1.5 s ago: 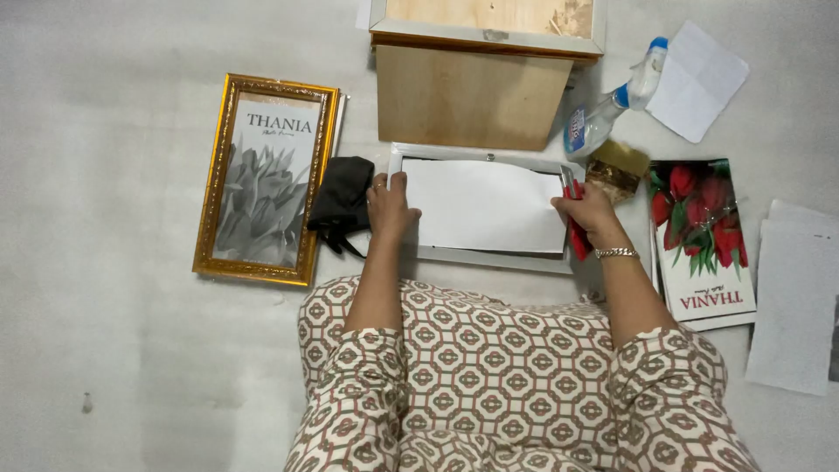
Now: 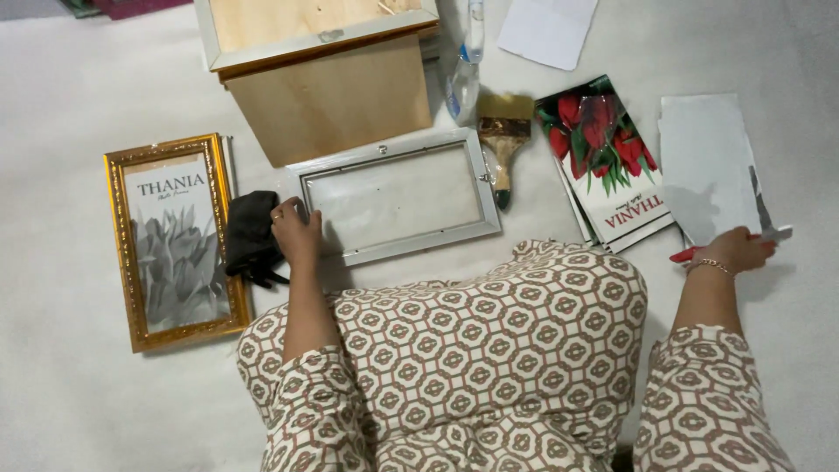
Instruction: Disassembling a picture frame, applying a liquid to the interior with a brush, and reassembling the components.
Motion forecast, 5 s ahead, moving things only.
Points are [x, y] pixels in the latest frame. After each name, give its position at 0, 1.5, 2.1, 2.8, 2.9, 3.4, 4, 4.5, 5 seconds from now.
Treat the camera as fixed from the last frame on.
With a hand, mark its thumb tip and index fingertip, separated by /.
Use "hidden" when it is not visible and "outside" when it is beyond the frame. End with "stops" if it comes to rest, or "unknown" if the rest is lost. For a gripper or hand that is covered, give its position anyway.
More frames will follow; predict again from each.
white paper sheet: [709, 168] [683, 196] stops
red utility knife: [695, 253] [491, 234] stops
wide paintbrush with green-tipped handle: [503, 142] [503, 142] [506, 147] [506, 145] [505, 146] [511, 139] [613, 57] [385, 208] [376, 203]
left hand: [316, 215]/[296, 201] [323, 213]/[306, 209] [318, 211]/[303, 208] [314, 212]/[299, 209] [314, 212]/[299, 209] [314, 212]/[297, 209] [308, 217]/[295, 212] [339, 207]/[328, 186] [353, 216]/[346, 194]
right hand: [746, 232]/[765, 231] [503, 187]/[517, 188] [517, 155]/[523, 152] [523, 149]/[531, 148] [520, 150]/[534, 147] [517, 145]/[533, 137] [625, 69]/[629, 67] [424, 220]/[412, 195] [448, 181]/[445, 167]

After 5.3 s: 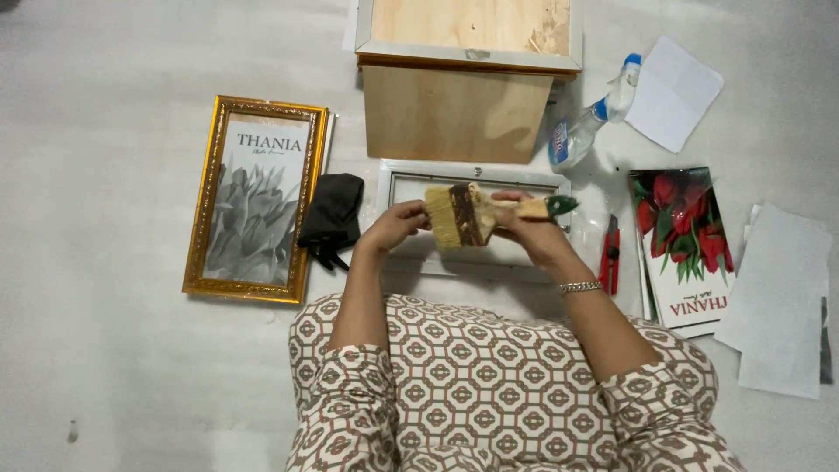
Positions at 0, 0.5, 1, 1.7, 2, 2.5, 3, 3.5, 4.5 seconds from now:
wide paintbrush with green-tipped handle: [488, 212] [535, 231] [493, 228] [504, 184] [440, 247] [435, 206] [434, 166] [434, 151] [507, 194]
left hand: [425, 217]/[435, 215] [388, 192]/[390, 186] [386, 190]/[387, 185] [383, 188]/[384, 183] [379, 187]/[380, 181] [376, 187]/[379, 184] [369, 186]/[370, 180] stops
right hand: [487, 212]/[493, 193] [540, 228]/[538, 220] [500, 228]/[498, 214] [507, 201]/[496, 186] [445, 246]/[447, 238] [435, 211]/[437, 195] [427, 180]/[433, 165] [422, 155]/[434, 150] [504, 199]/[516, 189]

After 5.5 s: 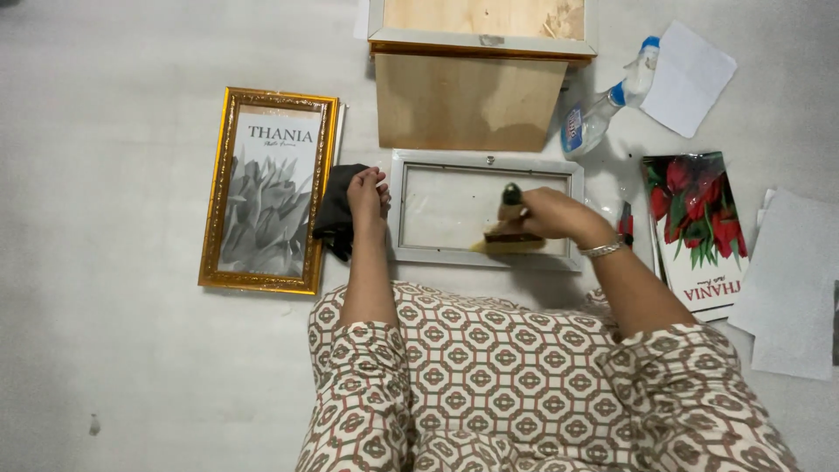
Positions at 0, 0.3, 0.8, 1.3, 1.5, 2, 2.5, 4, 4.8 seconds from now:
wide paintbrush with green-tipped handle: [513, 227] [600, 219] [593, 175] [563, 196] [546, 225] [498, 233] [480, 218] [431, 145] [578, 181]
right hand: [518, 230]/[513, 221] [599, 223]/[604, 222] [592, 165]/[611, 189] [555, 196]/[566, 197] [545, 218]/[548, 220] [502, 227]/[504, 227] [489, 220]/[487, 212] [431, 155]/[434, 142] [595, 195]/[583, 172]

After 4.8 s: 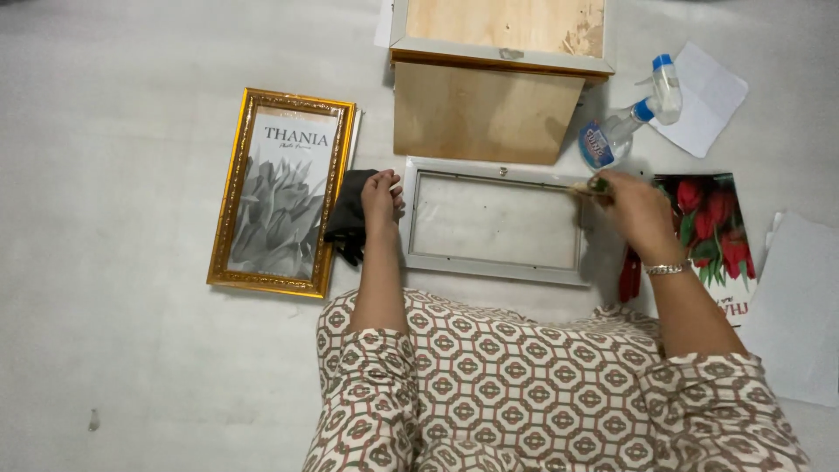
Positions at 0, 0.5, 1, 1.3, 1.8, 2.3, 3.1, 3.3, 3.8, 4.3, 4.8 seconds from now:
wide paintbrush with green-tipped handle: [589, 190] [423, 188] [516, 245] [592, 221] [587, 178] [587, 175] [492, 243] [510, 205] [475, 228] [458, 222] [452, 207]
right hand: [605, 206]/[594, 182] [438, 201]/[424, 181] [538, 260]/[514, 253] [590, 226]/[592, 219] [576, 188]/[588, 185] [581, 182]/[585, 182] [500, 244]/[501, 237] [517, 198]/[524, 197] [480, 220]/[485, 220] [470, 216]/[465, 209] [456, 204]/[457, 192]

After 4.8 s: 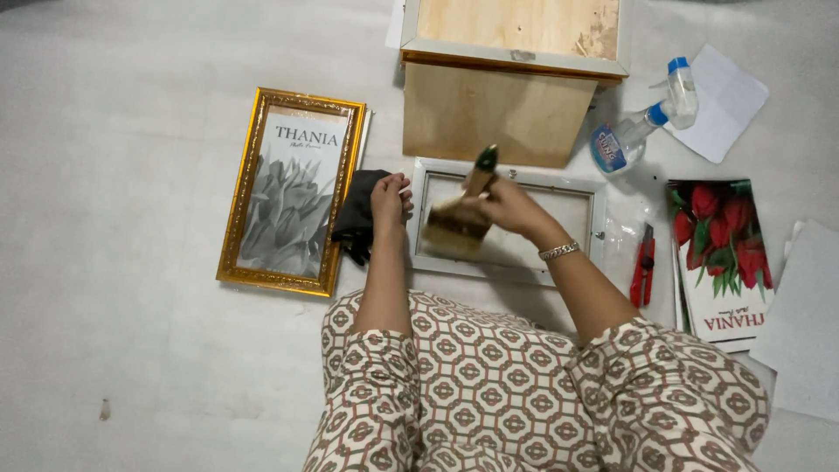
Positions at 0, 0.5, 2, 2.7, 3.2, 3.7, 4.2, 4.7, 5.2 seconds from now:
wide paintbrush with green-tipped handle: [463, 212] [462, 177] [442, 179] [580, 190] [606, 190] [590, 251] [587, 255] [507, 242] [551, 224]
left hand: [396, 179]/[399, 176] [397, 180]/[401, 177] [420, 208]/[408, 190] [417, 211]/[406, 191] [416, 209]/[405, 191] [417, 209]/[405, 190] [417, 208]/[406, 194] [412, 190]/[404, 183] [408, 183]/[404, 178]
right hand: [466, 210]/[467, 198] [459, 176]/[469, 166] [457, 193]/[454, 175] [601, 207]/[593, 183] [597, 181]/[620, 177] [587, 240]/[599, 230] [578, 255]/[588, 242] [514, 258]/[510, 240] [555, 225]/[555, 215]

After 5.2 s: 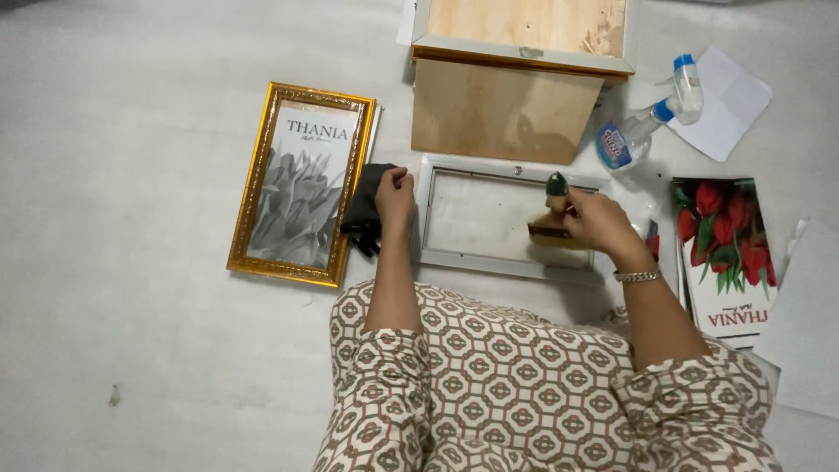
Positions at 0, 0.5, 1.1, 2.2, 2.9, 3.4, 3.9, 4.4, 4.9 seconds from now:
wide paintbrush with green-tipped handle: [556, 219] [503, 227] [499, 217] [438, 169] [623, 172] [607, 151] [600, 199] [504, 209] [532, 197]
left hand: [411, 177]/[407, 172] [411, 176]/[407, 170] [398, 176]/[395, 167] [394, 176]/[391, 169] [404, 183]/[404, 176] [408, 194]/[409, 188] stops
right hand: [561, 220]/[560, 210] [504, 225]/[501, 214] [503, 217]/[513, 200] [435, 172]/[445, 165] [612, 179]/[632, 157] [604, 148]/[619, 130] [597, 188]/[607, 182] [510, 199]/[513, 196] [537, 197]/[539, 191]

